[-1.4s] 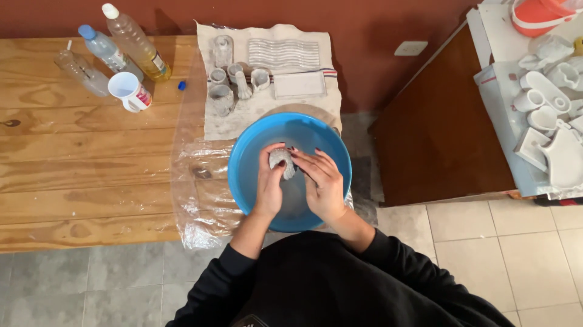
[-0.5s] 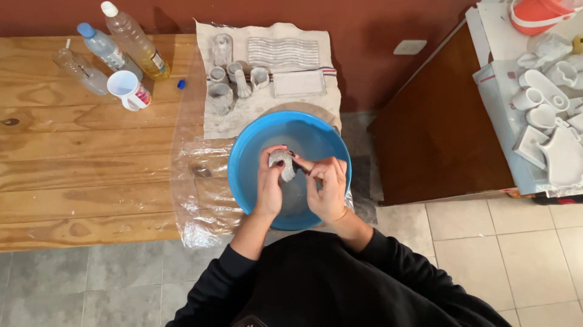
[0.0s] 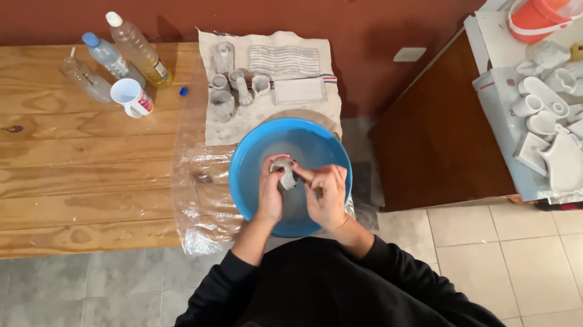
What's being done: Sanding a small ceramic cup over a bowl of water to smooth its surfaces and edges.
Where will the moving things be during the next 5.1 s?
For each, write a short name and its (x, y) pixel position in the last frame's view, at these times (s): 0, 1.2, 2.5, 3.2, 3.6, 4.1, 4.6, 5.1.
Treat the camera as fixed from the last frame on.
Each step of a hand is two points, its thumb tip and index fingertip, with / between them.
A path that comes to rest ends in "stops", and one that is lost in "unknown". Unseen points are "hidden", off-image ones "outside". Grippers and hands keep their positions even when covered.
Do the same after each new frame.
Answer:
left hand: (280, 171)/(286, 156) (275, 167)/(292, 164) (275, 168)/(293, 168) (275, 168)/(294, 170) (271, 165)/(290, 167) (272, 157)/(288, 163) (275, 159)/(290, 166) (275, 161)/(289, 166)
right hand: (308, 180)/(315, 186) (305, 184)/(297, 179) (301, 198)/(293, 193) (313, 191)/(302, 185) (320, 177)/(313, 179) (310, 184)/(306, 184) stops

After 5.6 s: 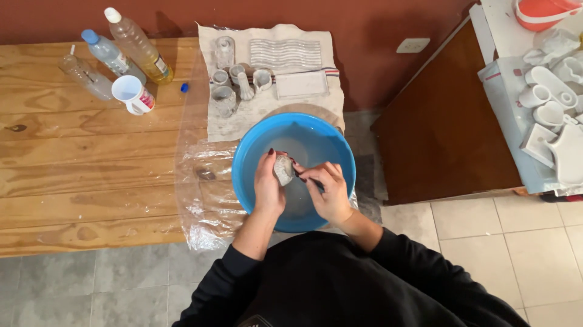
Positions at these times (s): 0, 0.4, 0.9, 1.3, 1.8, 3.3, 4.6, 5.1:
small grey ceramic cup: (283, 169) (282, 170) (279, 170) (281, 170) (279, 167) (288, 160) (285, 157) (283, 158)
black and yellow sandpaper: (305, 176) (309, 187) (333, 177) (314, 175) (307, 172) (297, 154) (291, 154) (291, 160)
left hand: (269, 152)/(281, 155) (267, 155)/(277, 154) (267, 152)/(284, 155) (271, 153)/(282, 153) (267, 151)/(276, 151) (275, 148)/(281, 144) stops
right hand: (306, 180)/(303, 176) (308, 189)/(306, 185) (331, 165)/(332, 163) (321, 165)/(322, 163) (310, 178)/(306, 167) (303, 170)/(297, 151) (298, 180)/(291, 159) (299, 184)/(290, 163)

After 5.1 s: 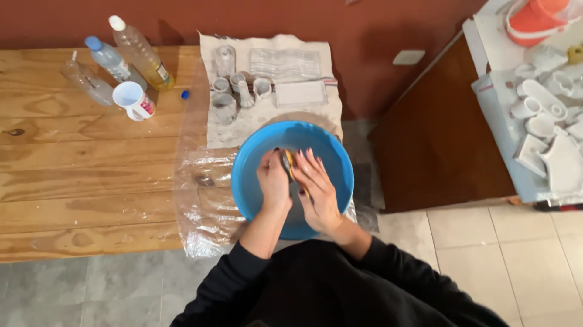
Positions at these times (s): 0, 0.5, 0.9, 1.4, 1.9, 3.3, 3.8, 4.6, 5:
black and yellow sandpaper: (293, 166) (320, 160) (304, 157) (299, 169) (298, 172) (325, 162) (306, 167) (302, 166) (301, 172)
left hand: (276, 152)/(285, 151) (276, 147)/(284, 147) (280, 146)/(288, 155) (273, 148)/(282, 155) (272, 149)/(284, 155) (279, 156)/(284, 152) (290, 150)/(285, 149) (279, 147)/(278, 149) (278, 145)/(277, 148)
right hand: (301, 190)/(293, 169) (331, 166)/(319, 163) (312, 169)/(306, 153) (305, 178)/(297, 160) (305, 179)/(296, 162) (338, 163)/(331, 156) (308, 171)/(301, 154) (305, 171)/(296, 154) (308, 176)/(298, 159)

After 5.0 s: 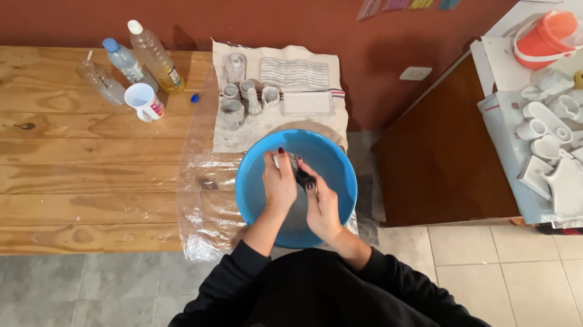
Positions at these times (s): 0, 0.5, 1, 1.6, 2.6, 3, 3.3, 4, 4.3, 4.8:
small grey ceramic cup: (288, 164) (289, 167) (289, 171) (286, 180) (286, 180) (287, 180) (288, 177) (291, 180) (287, 177) (292, 168)
black and yellow sandpaper: (304, 178) (318, 169) (307, 187) (305, 172) (308, 174) (309, 178) (313, 181) (320, 184) (320, 184) (337, 167)
left hand: (282, 150)/(281, 154) (279, 152)/(290, 152) (281, 149)/(295, 164) (284, 153)/(293, 169) (287, 156)/(295, 171) (286, 157)/(293, 173) (286, 158)/(292, 173) (288, 160)/(298, 177) (281, 157)/(292, 171) (300, 176)/(292, 158)
right hand: (311, 181)/(301, 164) (326, 176)/(321, 159) (303, 192)/(299, 173) (304, 191)/(290, 177) (307, 190)/(293, 180) (307, 200)/(292, 186) (310, 202)/(298, 190) (316, 201)/(306, 188) (323, 195)/(309, 185) (349, 184)/(341, 169)

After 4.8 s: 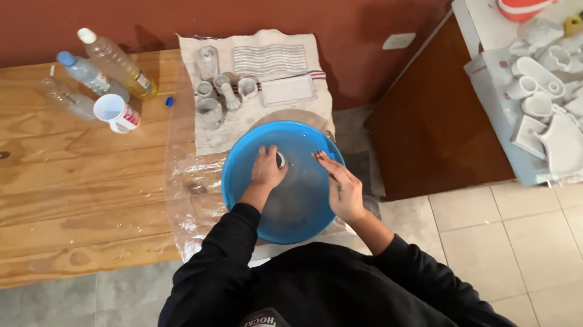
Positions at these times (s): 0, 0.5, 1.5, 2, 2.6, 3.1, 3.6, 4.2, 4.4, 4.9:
black and yellow sandpaper: (318, 158) (318, 166) (324, 176) (321, 179) (319, 180) (303, 185) (294, 199) (297, 192) (301, 195) (316, 173)
left hand: (287, 167)/(277, 149) (286, 172)/(276, 150) (285, 160)/(269, 145) (288, 154)/(276, 150) (286, 158)/(281, 151) (281, 152)/(281, 156) (276, 151)/(275, 164) (279, 148)/(290, 160) (280, 149)/(289, 161) (280, 150)/(286, 150)
right hand: (332, 174)/(322, 160) (331, 179)/(320, 165) (331, 181)/(321, 170) (329, 184)/(320, 174) (328, 184)/(320, 174) (304, 171)/(290, 166) (288, 189)/(283, 184) (296, 187)/(293, 182) (297, 188)/(294, 186) (315, 160)/(310, 159)

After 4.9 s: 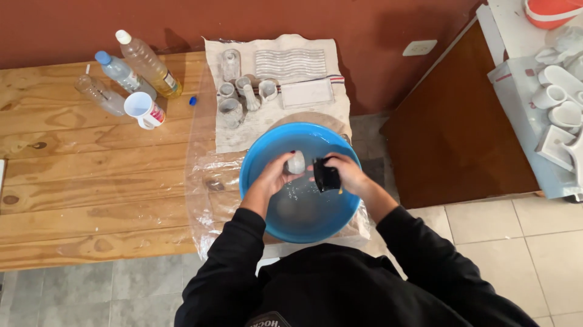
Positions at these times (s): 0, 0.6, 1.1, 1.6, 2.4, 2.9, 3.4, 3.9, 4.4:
small grey ceramic cup: (295, 163) (290, 168) (292, 169) (293, 171) (293, 164) (282, 158) (290, 161) (289, 165) (289, 174)
black and yellow sandpaper: (326, 175) (310, 164) (303, 168) (297, 167) (314, 170) (312, 167) (311, 166) (304, 165) (303, 173)
left hand: (292, 151)/(298, 152) (277, 154)/(286, 155) (277, 160)/(286, 159) (280, 159)/(288, 163) (283, 161)/(291, 153) (263, 156)/(274, 155) (277, 158)/(286, 158) (282, 160)/(289, 161) (283, 163)/(291, 163)
right hand: (326, 163)/(321, 161) (317, 167)/(311, 154) (305, 177)/(298, 160) (307, 177)/(298, 162) (326, 155)/(319, 152) (318, 171)/(314, 165) (308, 171)/(304, 166) (314, 179)/(305, 163) (318, 180)/(303, 172)

